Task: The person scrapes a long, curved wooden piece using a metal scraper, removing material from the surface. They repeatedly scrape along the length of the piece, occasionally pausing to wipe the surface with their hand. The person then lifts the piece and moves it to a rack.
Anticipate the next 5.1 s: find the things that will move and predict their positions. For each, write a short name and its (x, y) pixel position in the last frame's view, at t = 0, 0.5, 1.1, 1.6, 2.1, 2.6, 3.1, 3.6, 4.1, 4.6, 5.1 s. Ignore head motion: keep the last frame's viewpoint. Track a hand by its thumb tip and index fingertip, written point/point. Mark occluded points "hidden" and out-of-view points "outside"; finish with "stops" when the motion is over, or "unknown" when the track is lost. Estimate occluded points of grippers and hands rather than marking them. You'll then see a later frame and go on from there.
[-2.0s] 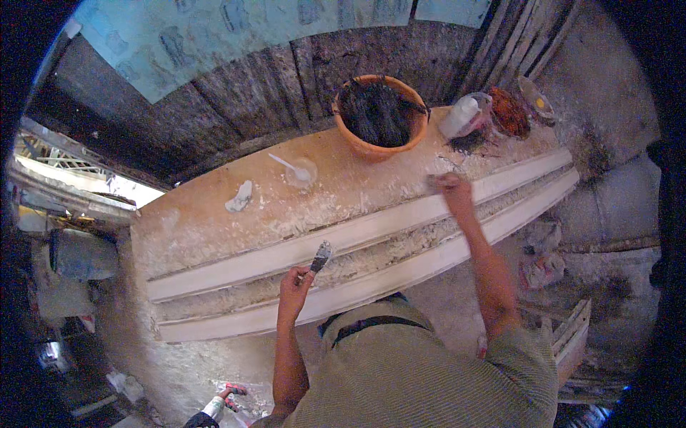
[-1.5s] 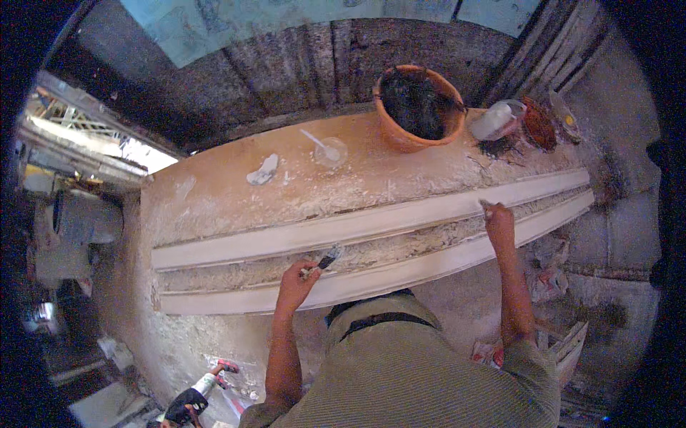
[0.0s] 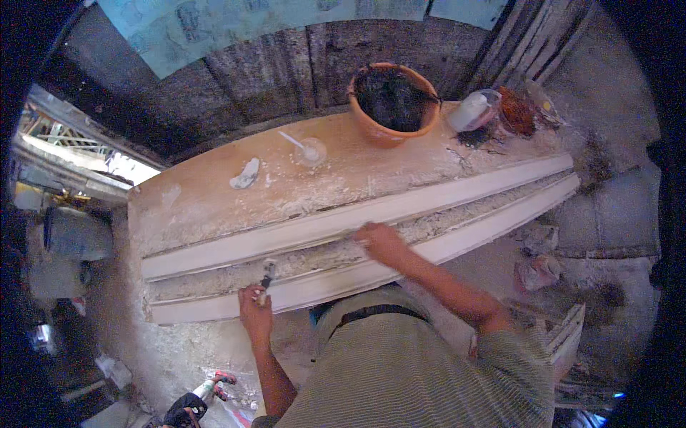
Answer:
metal putty scraper: (266, 280) (335, 233) (413, 215) (407, 218) (427, 223) (336, 243) (383, 222) (376, 225) (372, 227) (377, 262) (388, 247)
small plaster-caked brush: (356, 238) (389, 220) (537, 206) (531, 205) (498, 197) (493, 190) (497, 197) (509, 205) (512, 203) (373, 226) (473, 168)
left hand: (270, 300)/(263, 290) (339, 244)/(331, 233) (406, 222)/(401, 220) (401, 222)/(396, 223) (423, 227)/(416, 228) (327, 254)/(326, 254) (371, 229)/(369, 230) (365, 230)/(361, 230) (367, 231)/(363, 229) (367, 268)/(363, 269) (379, 257)/(376, 257)
right hand: (369, 247)/(355, 237) (399, 230)/(398, 224) (543, 210)/(542, 212) (536, 208)/(536, 207) (503, 204)/(503, 200) (496, 192)/(495, 190) (504, 203)/(505, 201) (515, 208)/(515, 207) (520, 206)/(520, 204) (381, 234)/(377, 227) (482, 179)/(477, 174)

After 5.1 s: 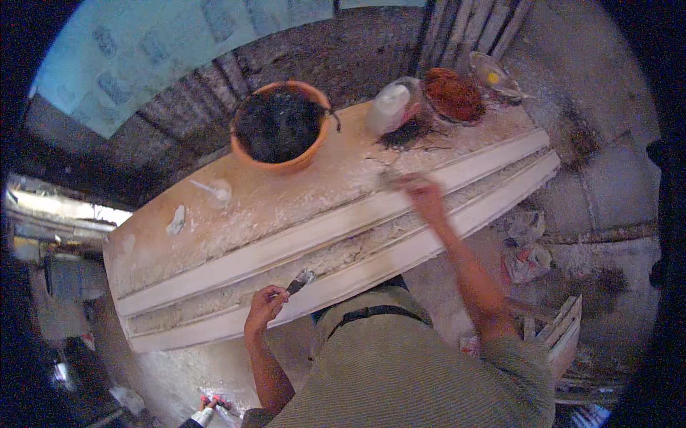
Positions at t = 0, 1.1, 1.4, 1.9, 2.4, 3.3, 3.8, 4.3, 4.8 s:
metal putty scraper: (297, 285) (377, 220) (380, 188) (411, 183) (395, 172) (404, 179) (423, 172) (440, 157) (435, 186)
small plaster-caked brush: (393, 181) (474, 156) (441, 172) (504, 188) (508, 198) (479, 183) (484, 176) (480, 166) (467, 165)
left hand: (286, 295)/(286, 295) (374, 236)/(371, 234) (376, 201)/(370, 199) (405, 190)/(399, 188) (391, 179)/(385, 178) (401, 185)/(394, 183) (419, 179)/(412, 176) (436, 166)/(430, 162) (439, 198)/(436, 199)
right hand: (407, 191)/(400, 187) (474, 162)/(473, 154) (444, 166)/(443, 167) (512, 188)/(512, 190) (517, 199)/(516, 199) (484, 187)/(484, 185) (486, 177)/(488, 175) (485, 162)/(486, 163) (480, 171)/(471, 166)

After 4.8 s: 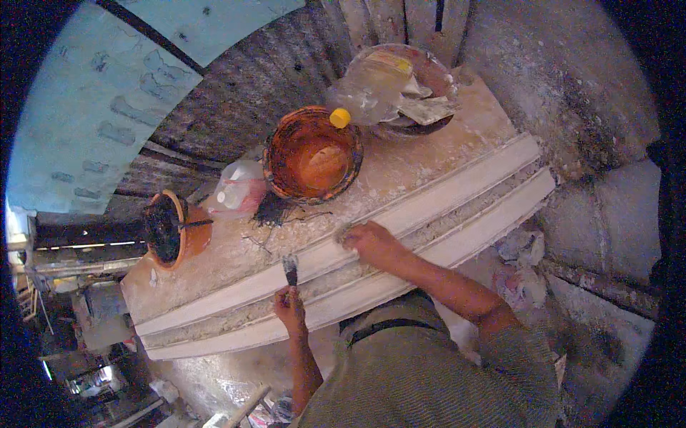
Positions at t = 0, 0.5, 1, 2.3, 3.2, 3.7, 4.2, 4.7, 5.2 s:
metal putty scraper: (290, 274) (265, 311) (248, 333) (296, 277) (330, 261) (423, 209) (405, 204) (408, 220) (376, 264)
small plaster-caked brush: (347, 236) (370, 221) (471, 210) (440, 246) (528, 171) (543, 128) (522, 162) (523, 142) (516, 170)
left hand: (291, 289)/(290, 288) (271, 324)/(271, 324) (256, 344)/(255, 344) (291, 287)/(287, 284) (326, 277)/(324, 276) (419, 225)/(414, 225) (406, 221)/(404, 222) (409, 237)/(403, 237) (381, 279)/(379, 280)
right hand: (371, 240)/(356, 235) (379, 231)/(375, 227) (466, 216)/(461, 207) (450, 253)/(452, 245) (518, 167)/(519, 160) (537, 126)/(538, 129) (528, 172)/(526, 163) (526, 140)/(523, 138) (521, 174)/(517, 166)

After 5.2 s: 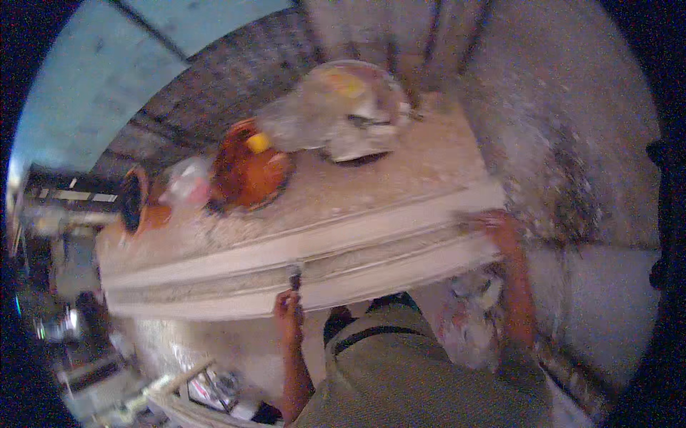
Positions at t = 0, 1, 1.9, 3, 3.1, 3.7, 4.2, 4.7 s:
metal putty scraper: (295, 279) (216, 365) (193, 383) (212, 405) (207, 405) (199, 399) (209, 405) (205, 403)
small plaster-caked brush: (469, 220) (192, 294) (138, 308) (131, 307) (131, 306) (160, 300) (153, 323) (152, 330)
left hand: (296, 294)/(295, 294) (223, 375)/(224, 373) (198, 386)/(200, 385) (216, 408)/(219, 405) (212, 408)/(215, 406) (204, 403)/(207, 401) (214, 408)/(216, 406) (209, 406)/(212, 404)
right hand: (473, 225)/(472, 215) (190, 289)/(191, 284) (138, 311)/(137, 307) (130, 308)/(130, 305) (130, 308)/(130, 304) (153, 295)/(150, 295) (145, 319)/(143, 316) (146, 328)/(145, 325)

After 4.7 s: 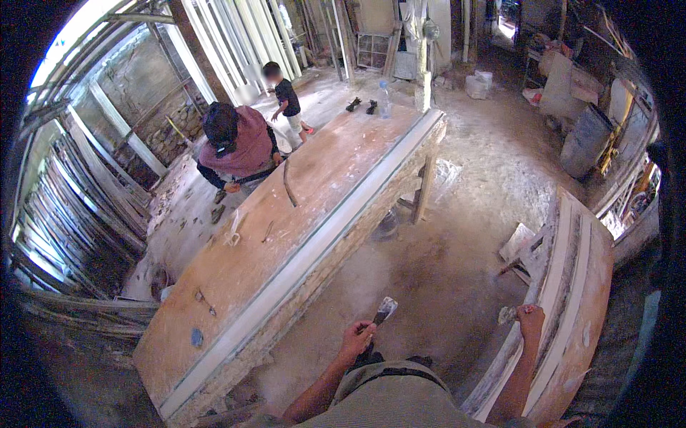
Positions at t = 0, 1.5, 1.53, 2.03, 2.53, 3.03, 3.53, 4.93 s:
metal putty scraper: (382, 315) (368, 313) (372, 314) (397, 310) (395, 309) (370, 307) (358, 306) (511, 360)
small plaster-caked brush: (511, 315) (497, 324) (498, 324) (506, 327) (500, 328) (484, 324) (469, 328) outside
left hand: (374, 326)/(373, 326) (357, 324)/(358, 324) (361, 325)/(361, 326) (386, 322)/(385, 322) (384, 320)/(383, 320) (361, 319)/(361, 319) (347, 316)/(348, 316) (504, 355)/(503, 354)
right hand: (520, 311)/(523, 313) (507, 320)/(510, 326) (509, 320)/(511, 325) (518, 323)/(520, 327) (511, 324)/(512, 330) (495, 321)/(500, 324) (480, 326)/(483, 327) outside

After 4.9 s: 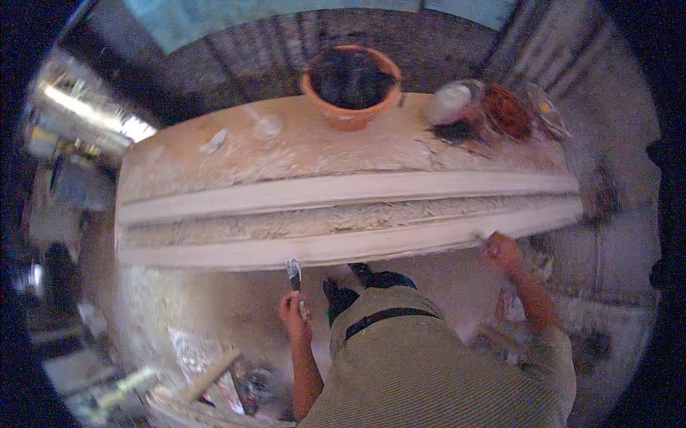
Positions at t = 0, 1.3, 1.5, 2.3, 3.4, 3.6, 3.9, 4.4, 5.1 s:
metal putty scraper: (295, 278) (292, 229) (319, 223) (473, 205) (518, 221) (525, 221) (530, 219) (538, 217) (540, 218)
small plaster-caked brush: (485, 243) (436, 243) (494, 231) (479, 223) (579, 203) (577, 207) (576, 210) (581, 193) (565, 217)
left hand: (295, 295)/(295, 295) (285, 245)/(285, 247) (312, 236)/(310, 239) (467, 215)/(465, 216) (517, 225)/(513, 223) (524, 227)/(521, 225) (530, 225)/(525, 223) (538, 223)/(534, 223) (540, 226)/(537, 226)
right hand: (481, 253)/(483, 245) (443, 246)/(445, 242) (491, 235)/(490, 234) (485, 221)/(484, 224) (582, 207)/(582, 206) (580, 211)/(581, 211) (577, 216)/(578, 214) (580, 192)/(581, 194) (573, 219)/(572, 216)

